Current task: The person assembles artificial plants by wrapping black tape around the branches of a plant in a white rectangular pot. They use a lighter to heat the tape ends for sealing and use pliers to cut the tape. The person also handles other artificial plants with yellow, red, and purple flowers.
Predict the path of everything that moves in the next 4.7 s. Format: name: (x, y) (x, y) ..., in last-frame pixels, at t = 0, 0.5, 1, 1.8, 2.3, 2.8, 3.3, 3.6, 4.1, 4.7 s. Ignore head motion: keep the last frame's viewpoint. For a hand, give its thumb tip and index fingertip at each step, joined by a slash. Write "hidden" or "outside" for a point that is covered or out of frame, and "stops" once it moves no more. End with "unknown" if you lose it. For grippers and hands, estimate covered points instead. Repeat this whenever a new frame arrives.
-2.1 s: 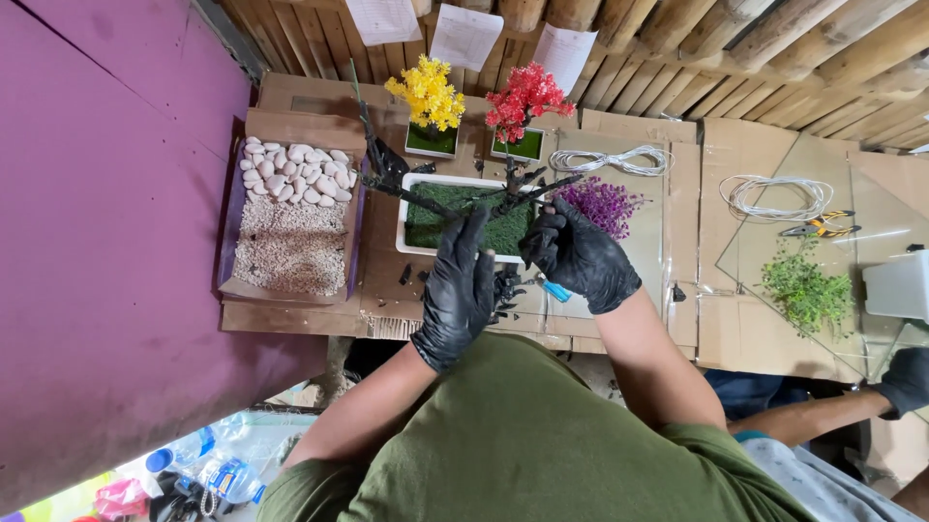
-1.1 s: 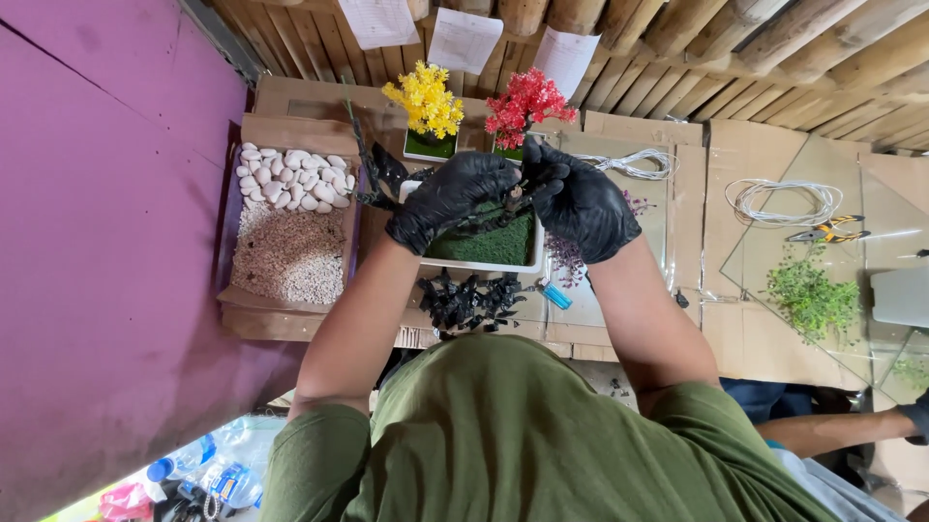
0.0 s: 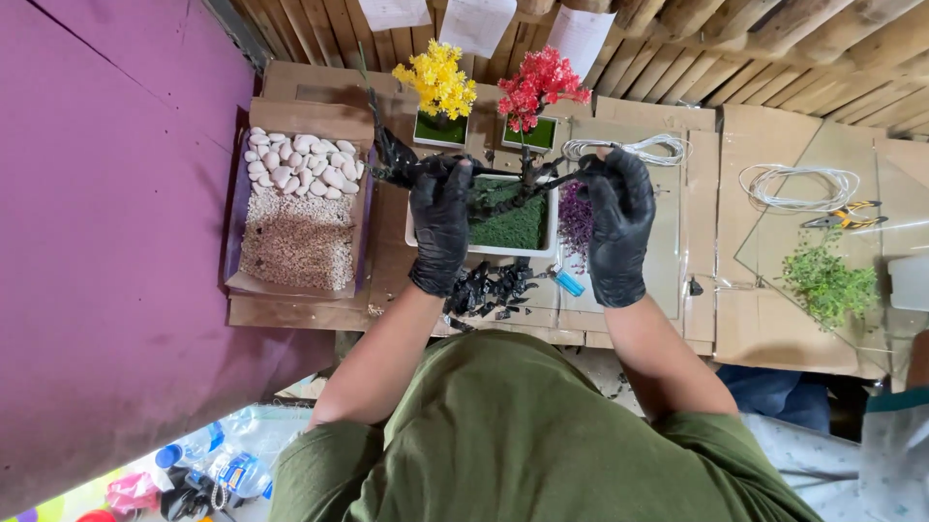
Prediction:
black tape strip: hidden (539, 283) (528, 346) (491, 255) (536, 255) (555, 208) (525, 167) (527, 151) (520, 137) (502, 177)
left hand: (464, 170)/(465, 167) (465, 159)/(464, 162) (463, 215)/(461, 207) (475, 273)/(478, 274) (553, 300)/(547, 288) (533, 278)/(536, 252) (501, 177)/(510, 161) (516, 165)/(516, 151) (515, 139)/(500, 122) (484, 171)/(484, 164)
right hand: (596, 182)/(607, 155) (545, 291)/(547, 272) (532, 356)/(537, 338) (495, 246)/(512, 239) (524, 232)/(540, 221) (553, 208)/(562, 203) (550, 167)/(561, 164) (525, 141)/(537, 139) (511, 135)/(503, 117) (565, 181)/(574, 162)

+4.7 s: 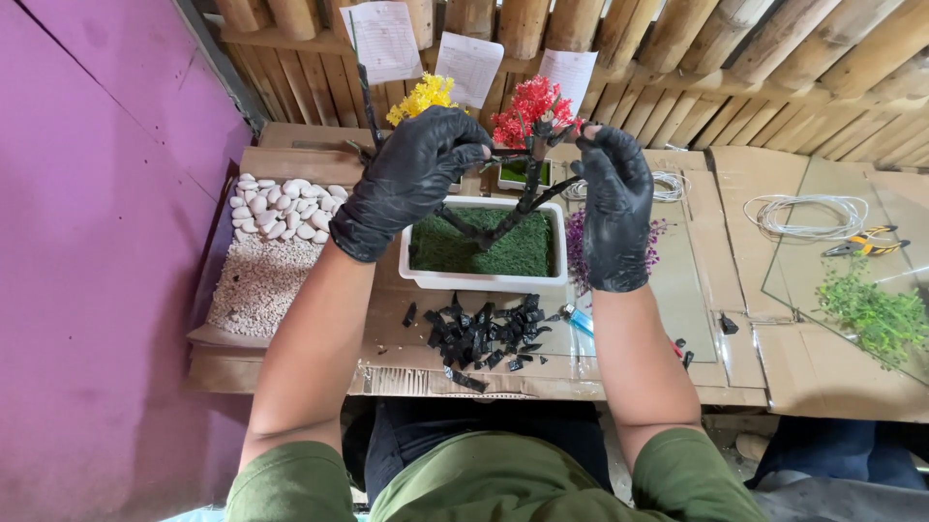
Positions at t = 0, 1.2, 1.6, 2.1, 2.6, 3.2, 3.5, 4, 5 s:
black tape strip: (511, 152) hidden (549, 177) (548, 146) (535, 143) (533, 134) (524, 137) (513, 142) (565, 212)
left hand: (491, 146)/(490, 140) (579, 235)/(571, 227) (526, 178)/(527, 160) (523, 152)/(522, 134) (526, 141)/(526, 129) (522, 156)/(528, 137) (521, 143)/(525, 120) (490, 128)/(495, 116) (550, 220)/(559, 196)
right hand: (585, 147)/(592, 129) (545, 193)/(557, 184) (579, 184)/(583, 180) (571, 140)/(578, 135) (551, 132)/(558, 127) (525, 125)/(521, 98) (514, 121)/(505, 123) (570, 119)/(571, 112) (557, 216)/(577, 197)

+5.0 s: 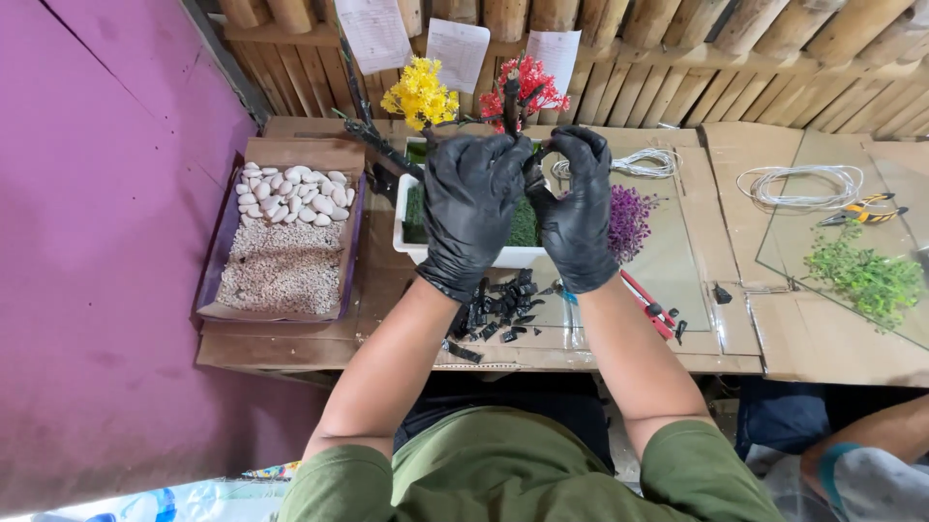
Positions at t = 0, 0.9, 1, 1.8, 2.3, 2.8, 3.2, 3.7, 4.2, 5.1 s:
black tape strip: (533, 157) (522, 146) (524, 146) (526, 152) (532, 156) (531, 146) (530, 138) (529, 129) (530, 119) (510, 103)
left hand: (519, 164)/(524, 138) (513, 130)/(518, 135) (517, 129)/(520, 136) (519, 131)/(520, 139) (533, 146)/(534, 144) (527, 121)/(525, 126) (526, 121)/(526, 130) (503, 119)/(499, 119) (517, 115)/(506, 104) (482, 121)/(489, 106)
right hand: (528, 164)/(543, 143) (529, 154)/(541, 151) (530, 160)/(543, 156) (533, 161)/(539, 154) (535, 165)/(531, 163) (528, 160)/(553, 140) (523, 144)/(533, 135) (540, 135)/(541, 137) (541, 117)/(541, 114) (506, 90)/(507, 92)

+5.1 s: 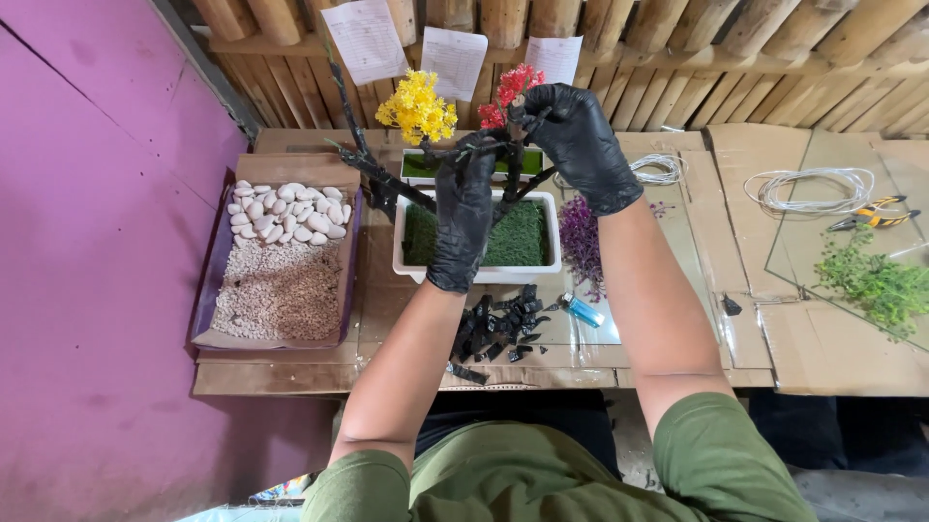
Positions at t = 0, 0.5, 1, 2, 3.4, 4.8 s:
black tape strip: (514, 130) (510, 119) (508, 128) (525, 198) (510, 164) (514, 151)
left hand: (485, 149)/(492, 133) (503, 134)/(505, 116) (484, 119)/(484, 112) (512, 166)/(501, 170) (508, 153)/(501, 138) (485, 128)/(498, 120)
right hand: (510, 117)/(511, 120) (503, 112)/(482, 104) (557, 61)/(555, 52) (526, 202)/(526, 180) (506, 167)/(510, 176) (528, 187)/(525, 179)

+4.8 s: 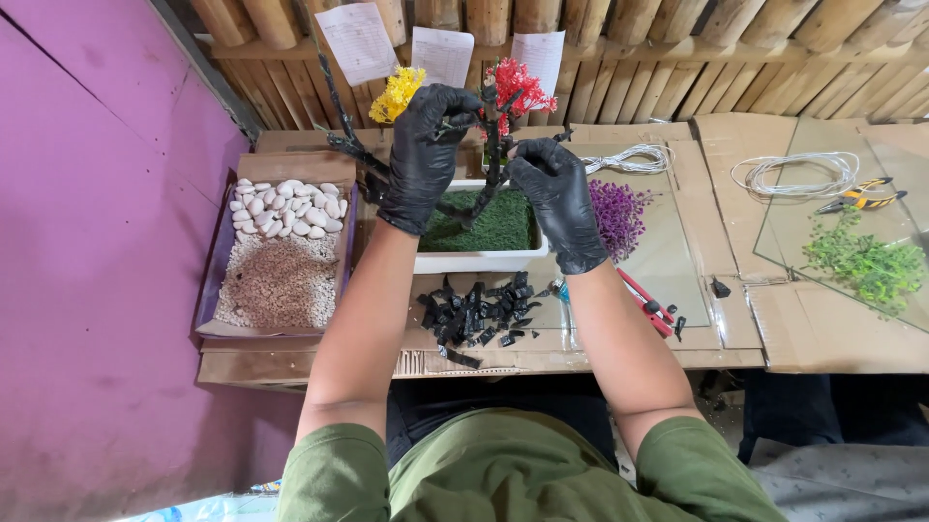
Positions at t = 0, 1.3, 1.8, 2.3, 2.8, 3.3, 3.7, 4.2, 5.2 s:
blue lighter: (560, 291) (560, 291) (560, 291) (560, 291) (560, 291) (560, 291) (560, 291) (572, 292) (521, 142)
black tape strip: (495, 128) (498, 104) (500, 129) (495, 137) (504, 131) (504, 134) (495, 131) (500, 128) (491, 127)
left hand: (467, 107)/(478, 98) (519, 110)/(526, 76) (480, 138)/(484, 112) (492, 133)/(489, 109) (500, 131)/(495, 117) (496, 134)/(494, 117) (495, 130)/(495, 121) (502, 129)/(491, 121) (498, 122)/(483, 114)
right hand: (510, 162)/(507, 155) (504, 121)/(495, 69) (504, 136)/(519, 131) (491, 135)/(506, 134) (518, 138)/(514, 128) (520, 155)/(519, 135) (554, 244)/(550, 246) (579, 297)/(579, 289) (486, 127)/(505, 125)

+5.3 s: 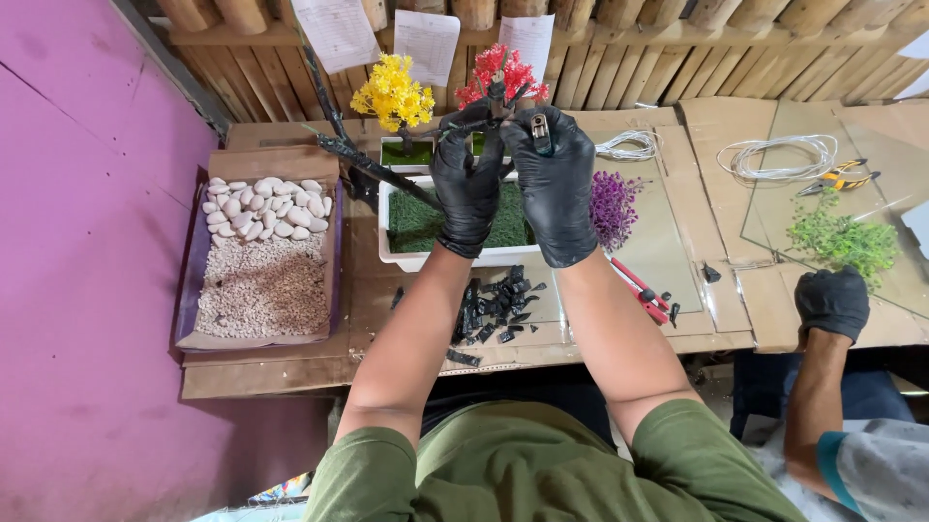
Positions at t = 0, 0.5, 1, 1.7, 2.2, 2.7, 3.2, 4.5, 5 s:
blue lighter: (541, 136) (541, 136) (550, 149) (526, 162) (523, 163) (524, 161) (518, 158) (488, 183) (521, 201)
left hand: (502, 120)/(488, 110) (493, 127)/(490, 112) (492, 128)/(496, 108) (491, 126)/(507, 101) (490, 126)/(506, 101) (491, 127)/(507, 101) (490, 128)/(506, 101) (476, 120)/(493, 116) (482, 127)/(498, 107)
right hand: (498, 124)/(511, 121) (498, 126)/(506, 123) (507, 133)/(515, 124) (504, 168)/(509, 171) (502, 160)/(509, 161) (501, 158)/(516, 182) (495, 151)/(506, 174) (491, 180)/(501, 139) (497, 193)/(515, 161)

